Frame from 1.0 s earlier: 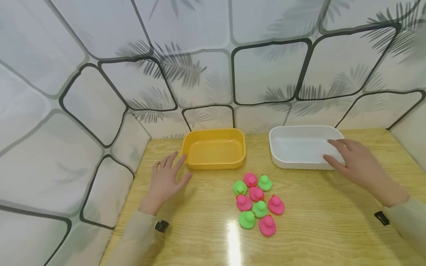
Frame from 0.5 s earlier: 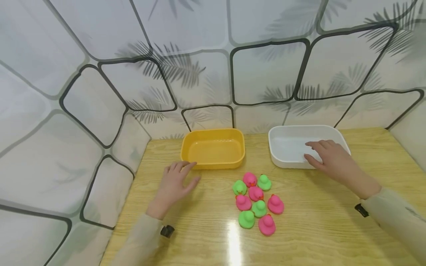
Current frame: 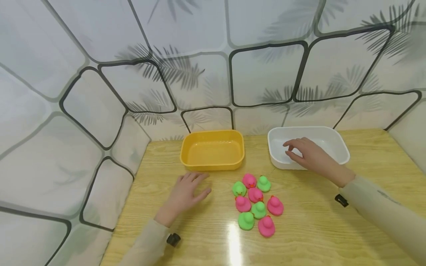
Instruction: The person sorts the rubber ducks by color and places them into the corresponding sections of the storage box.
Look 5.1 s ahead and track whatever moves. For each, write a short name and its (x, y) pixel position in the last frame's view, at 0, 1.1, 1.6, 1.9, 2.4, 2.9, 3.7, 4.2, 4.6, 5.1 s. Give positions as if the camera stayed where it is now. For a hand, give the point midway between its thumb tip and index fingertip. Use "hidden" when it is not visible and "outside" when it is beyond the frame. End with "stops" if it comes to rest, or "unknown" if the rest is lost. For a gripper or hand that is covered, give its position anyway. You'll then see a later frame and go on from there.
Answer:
pink rubber duck: (243, 204) (243, 204) (243, 204) (243, 204) (243, 204) (243, 204) (243, 204) (231, 195) (222, 183) (212, 164)
left hand: (209, 182) (222, 190) (224, 191) (225, 192) (229, 193) (238, 201) (240, 200) (228, 191) (219, 179) (208, 162)
right hand: (285, 151) (249, 148) (242, 149) stops

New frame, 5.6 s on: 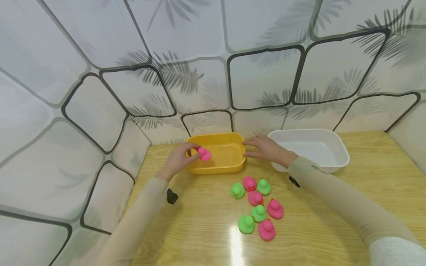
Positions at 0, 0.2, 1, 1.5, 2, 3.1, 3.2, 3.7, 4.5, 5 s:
pink rubber duck: (204, 154) (203, 152) (201, 150) (193, 164) stops
left hand: (202, 152) (200, 149) (200, 148) (199, 150) (202, 157) (230, 185) (232, 188) (249, 204) (269, 223) (269, 227)

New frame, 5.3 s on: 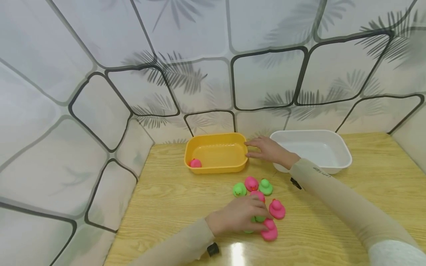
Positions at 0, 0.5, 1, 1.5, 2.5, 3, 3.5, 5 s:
pink rubber duck: (270, 231) (260, 218) (246, 198) (232, 183) (212, 162) (207, 153) (204, 150) (196, 151)
left hand: (269, 224) (260, 212) (245, 194) (232, 179) (211, 158) (207, 150) (204, 146) (204, 151)

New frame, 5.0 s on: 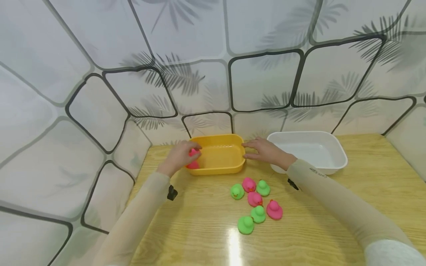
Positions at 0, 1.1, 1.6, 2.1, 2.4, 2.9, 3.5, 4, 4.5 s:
left hand: (202, 152) (215, 165) (223, 170) (233, 176) (239, 181) (249, 186) (253, 187) (252, 186) (251, 183)

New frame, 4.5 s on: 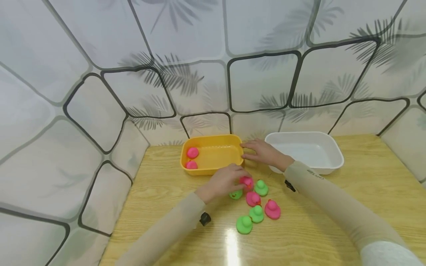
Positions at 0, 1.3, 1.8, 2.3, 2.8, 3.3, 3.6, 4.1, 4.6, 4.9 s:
pink rubber duck: (247, 183) (221, 162) (211, 156) (210, 154) (215, 162) stops
left hand: (249, 183) (222, 162) (212, 155) (210, 152) (210, 153) (212, 158) (216, 162) (229, 172) (245, 186) (251, 192)

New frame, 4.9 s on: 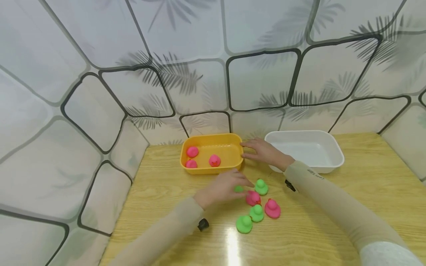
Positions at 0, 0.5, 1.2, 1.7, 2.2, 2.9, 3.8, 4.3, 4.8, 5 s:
pink rubber duck: (253, 198) (253, 198) (254, 198) (254, 195) (244, 183) (223, 157) (203, 145) (205, 153) stops
left hand: (251, 191) (258, 199) (258, 198) (257, 193) (246, 181) (224, 156) (205, 143) (204, 143) (211, 151) (217, 157)

